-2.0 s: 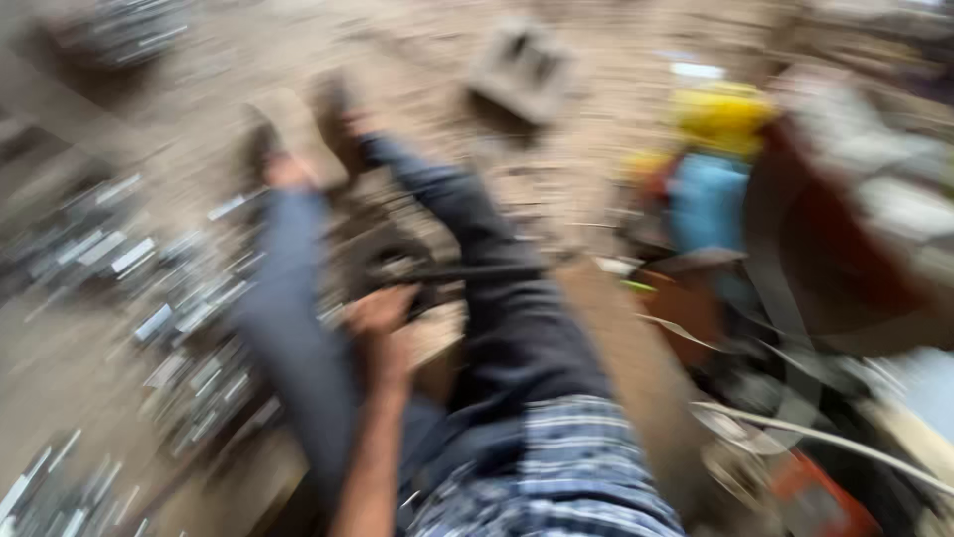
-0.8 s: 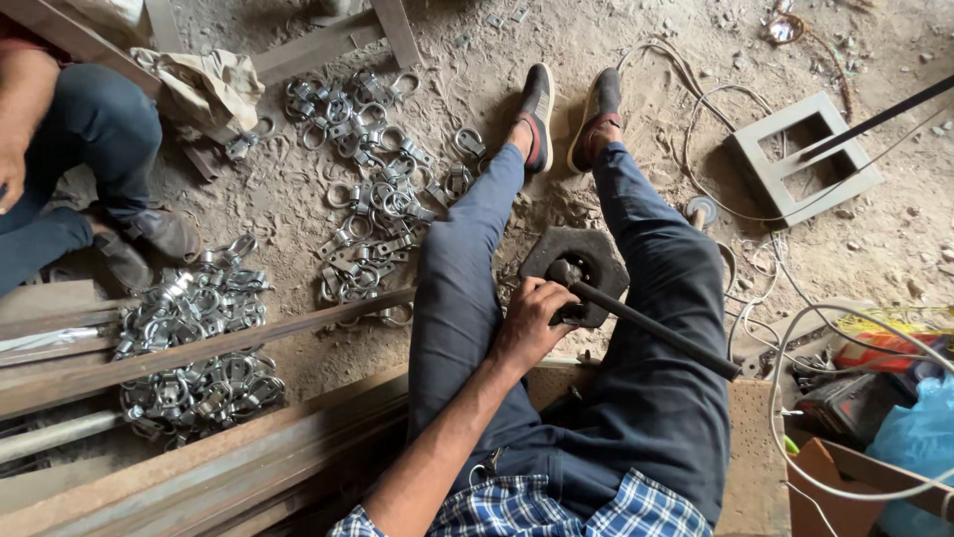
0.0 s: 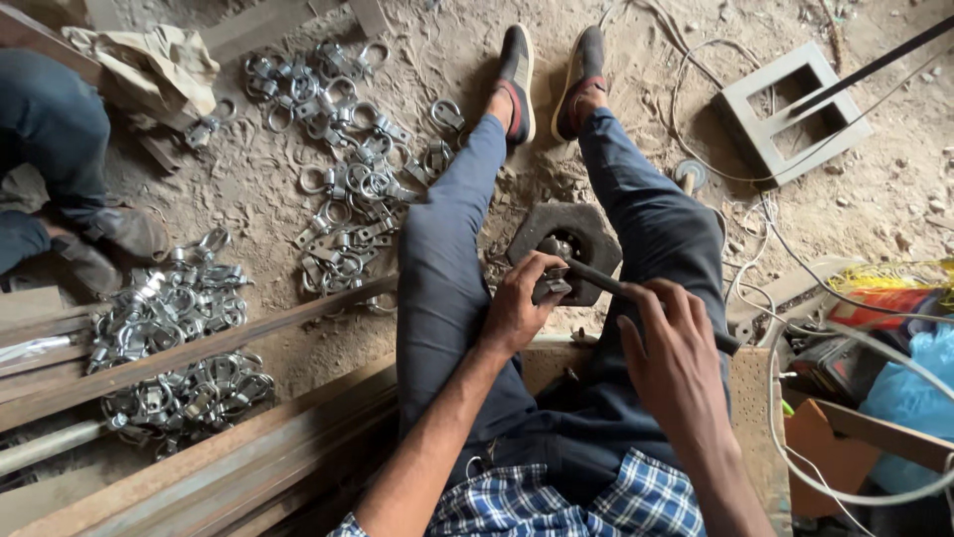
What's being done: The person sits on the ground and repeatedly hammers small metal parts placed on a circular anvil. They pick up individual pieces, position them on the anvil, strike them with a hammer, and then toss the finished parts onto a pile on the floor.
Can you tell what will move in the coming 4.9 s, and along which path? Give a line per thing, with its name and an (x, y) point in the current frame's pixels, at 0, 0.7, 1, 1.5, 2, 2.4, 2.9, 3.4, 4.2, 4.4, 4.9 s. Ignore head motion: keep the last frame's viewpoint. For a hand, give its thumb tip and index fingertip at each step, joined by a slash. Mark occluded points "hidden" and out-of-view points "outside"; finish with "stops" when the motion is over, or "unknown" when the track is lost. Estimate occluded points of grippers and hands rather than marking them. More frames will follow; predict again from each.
hammer with dark handle: (626, 291) (632, 303) (665, 270) (631, 213) (628, 191) (640, 187) (640, 142) (615, 215) (625, 263) (624, 261) (625, 255)
small metal plate with hole: (555, 277) (520, 215) (562, 196) (564, 205) (565, 206) (565, 208) (563, 213) (565, 220) (512, 237) stops
left hand: (570, 291)/(564, 264) (522, 210)/(525, 195) (572, 213)/(564, 172) (559, 240)/(560, 196) (559, 244)/(563, 204) (561, 242)/(566, 205) (562, 237)/(565, 202) (568, 247)/(564, 205) (517, 221)/(520, 205) (526, 230)/(514, 212) (529, 223)/(515, 212)
right hand: (621, 320)/(629, 287) (631, 310)/(632, 282) (677, 312)/(688, 276) (646, 236)/(637, 216) (649, 216)/(632, 186) (657, 205)/(636, 169) (664, 188)/(649, 141) (637, 242)/(625, 203) (644, 296)/(639, 255) stops

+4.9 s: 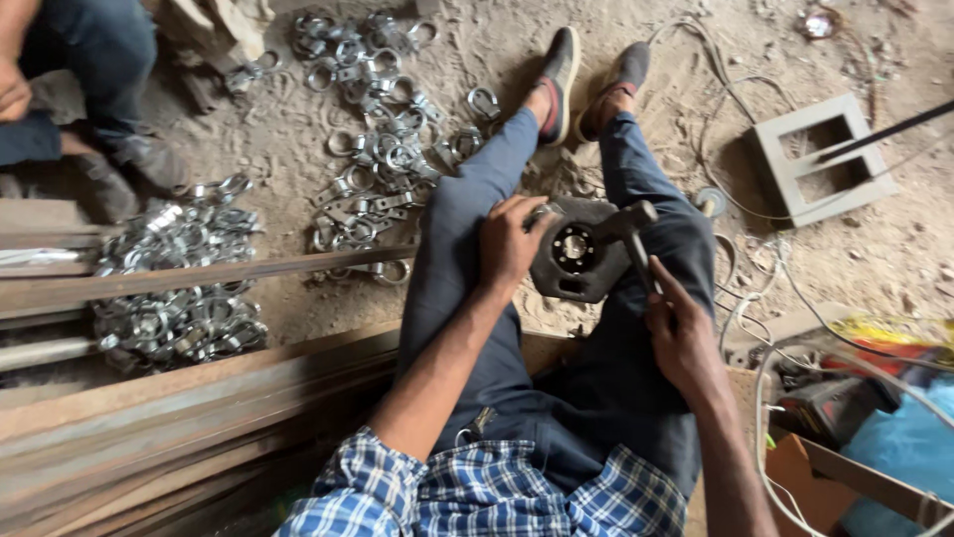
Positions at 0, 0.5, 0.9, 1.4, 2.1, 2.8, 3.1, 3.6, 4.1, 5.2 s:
hammer with dark handle: (641, 261) (620, 253) (605, 240) (620, 238) (641, 239) (645, 244) (646, 242) (641, 243) (646, 247) (642, 237)
small metal plate with hole: (538, 216) (558, 223) (558, 223) (558, 223) (558, 223) (558, 223) (558, 223) (562, 225) hidden hidden
small metal plate with hole: hidden (516, 203) (495, 196) (512, 194) (511, 199) (519, 203) (509, 202) hidden hidden (540, 213)
left hand: (553, 215)/(541, 202) (528, 197)/(523, 198) (506, 187)/(504, 188) (498, 186)/(508, 174) (494, 187)/(506, 165) (502, 192)/(523, 169) (490, 196)/(511, 169) (568, 230)/(546, 196) (538, 14)/(497, 17) (547, 223)/(538, 208)
right hand: (652, 299)/(655, 258) (640, 293)/(633, 245) (644, 274)/(608, 226) (636, 267)/(619, 222) (656, 280)/(655, 237) stops

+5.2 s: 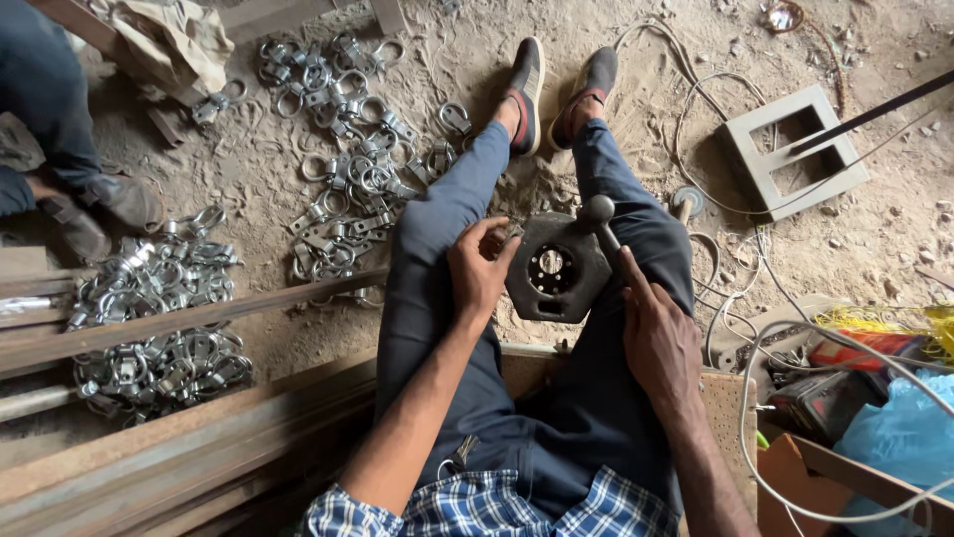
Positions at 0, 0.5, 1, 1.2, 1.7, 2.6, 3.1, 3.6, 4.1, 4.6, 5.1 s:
hammer with dark handle: (613, 249) (609, 251) (579, 266) (577, 268) (603, 258) (578, 249) (582, 243) (673, 276) (701, 448) (728, 428) (729, 423)
dark hexagonal iron anvil block: (556, 268) (556, 268) (556, 268) (556, 268) (556, 268) (543, 251) (566, 256) (556, 246) (569, 246) (564, 261) (567, 258)
small metal plate with hole: (510, 231) (524, 240) (527, 244) (527, 244) (504, 217) hidden hidden hidden hidden hidden hidden
left hand: (519, 239)/(509, 225) (512, 236)/(507, 231) (459, 232)/(451, 207) (473, 234)/(470, 212) (502, 214)/(499, 218) (523, 254)/(497, 213) (531, 243)/(527, 211) (526, 239)/(522, 202) (537, 242)/(536, 200) (545, 243)/(540, 211) (536, 222)/(541, 212)
right hand: (634, 292)/(632, 247) (630, 294)/(626, 247) (601, 298)/(585, 256) (598, 300)/(582, 256) (622, 297)/(613, 248) (615, 288)/(605, 229) (626, 289)/(617, 241) (686, 332)/(709, 283) (701, 483)/(738, 453) (699, 448)/(718, 406) (385, 471)/(337, 421)

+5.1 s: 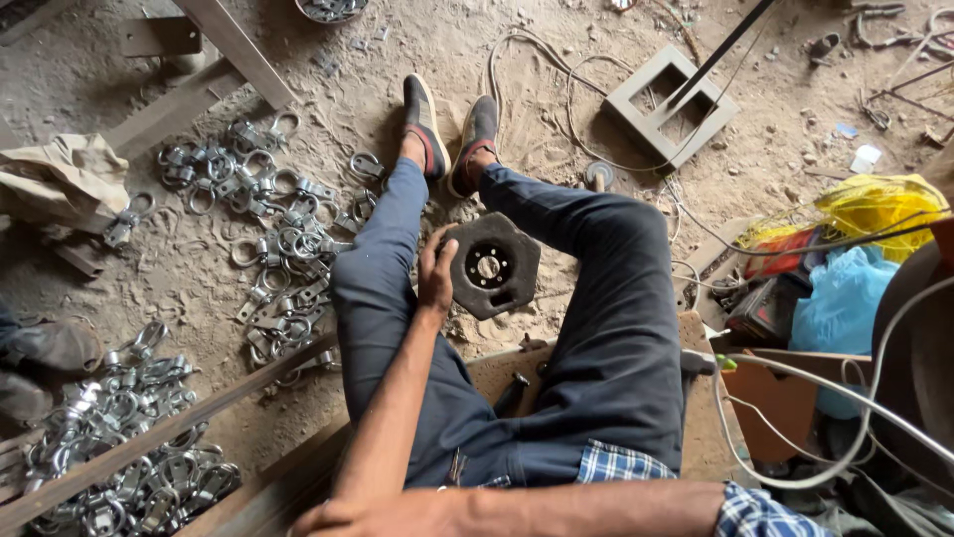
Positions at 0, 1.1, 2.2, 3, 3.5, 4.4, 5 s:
dark hexagonal iron anvil block: (490, 265) (474, 261) (461, 275) (465, 279) (461, 274) (466, 257) (460, 241)
left hand: (454, 241)/(458, 229) (425, 227)/(440, 225) (506, 489)/(482, 471) (512, 498)/(504, 472) (477, 450)/(456, 432) (414, 263)/(413, 261) (389, 275)/(373, 277)
right hand: outside/(284, 518) (461, 258)/(468, 203) (466, 269)/(453, 219) (465, 269)/(459, 219) (468, 257)/(480, 198) (430, 259)/(440, 219) (430, 260)/(440, 221)

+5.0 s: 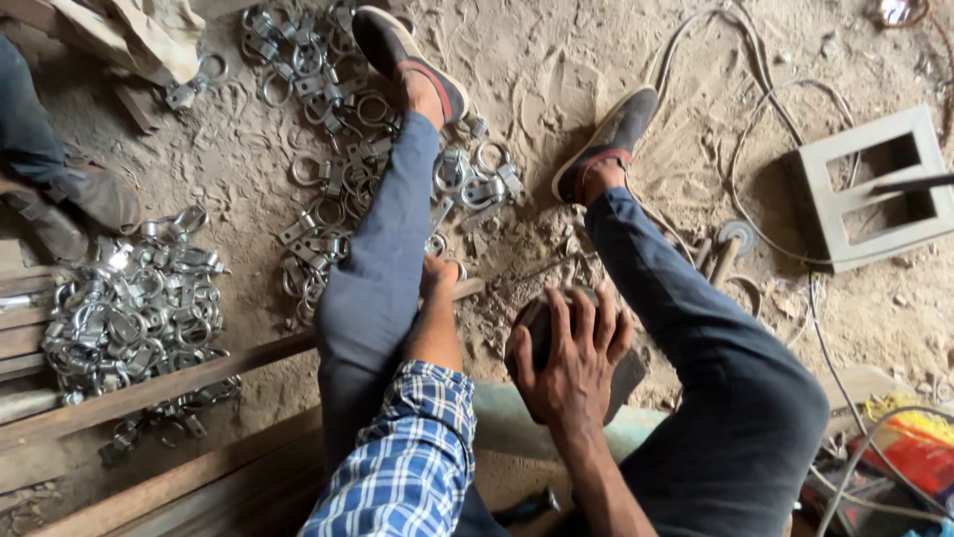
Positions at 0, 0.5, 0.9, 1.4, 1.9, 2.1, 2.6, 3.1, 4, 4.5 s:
dark hexagonal iron anvil block: (574, 355) (566, 362) (573, 371) (566, 386) (609, 387) stops
long metal strap with ring: hidden (471, 235) (458, 218) (454, 336) (450, 371) (459, 401) outside outside outside (769, 513)
flat dark steel chisel: (525, 509) (525, 509) (525, 509) hidden hidden hidden outside outside outside outside
left hand: (457, 246)/(439, 239) (470, 219)/(471, 227) (457, 256)/(468, 266) (470, 379)/(469, 357) (480, 416)/(467, 387) (484, 441)/(453, 397) outside outside outside outside/(665, 470)
right hand: (521, 333)/(554, 288) (515, 334)/(548, 290) (524, 334)/(559, 290) (581, 437)/(585, 391) (564, 491)/(549, 448) (554, 467)/(545, 449) outside outside outside outside

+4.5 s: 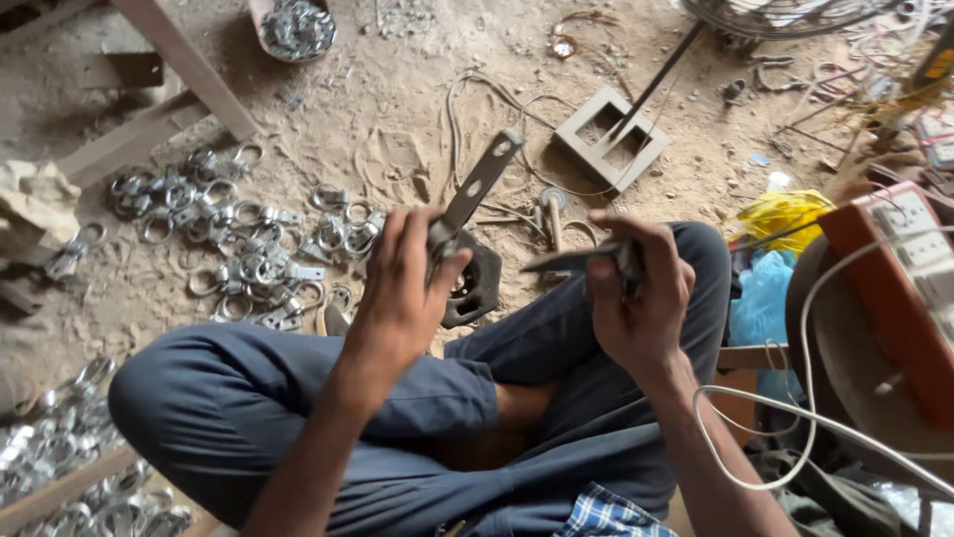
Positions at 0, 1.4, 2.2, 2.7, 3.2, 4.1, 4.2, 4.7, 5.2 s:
dark hexagonal iron anvil block: (464, 279) (464, 279) (428, 278) (414, 273) (407, 272) (406, 261) (412, 257) (408, 253) (415, 268)
long metal strap with ring: (473, 189) (443, 271) (437, 285) (417, 276) (403, 278) (414, 254) (420, 249) (426, 241) (432, 256)
flat dark steel chisel: (584, 260) (479, 237) (487, 231) (512, 275) (478, 282) (481, 285) (487, 284) (485, 284) (496, 302)
left hand: (463, 256)/(437, 220) (432, 295)/(393, 242) (424, 276)/(424, 245) (403, 269)/(413, 242) (381, 281)/(391, 258) (385, 221)/(405, 246) (383, 217)/(407, 242) (380, 201)/(389, 214) (395, 217)/(383, 225)
right hand: (593, 249)/(600, 217) (489, 248)/(486, 233) (491, 238)/(503, 234) (484, 242)/(491, 250) (429, 265)/(458, 281) (449, 245)/(460, 268) (449, 238)/(458, 259) (461, 234)/(465, 250) (456, 255)/(462, 276)

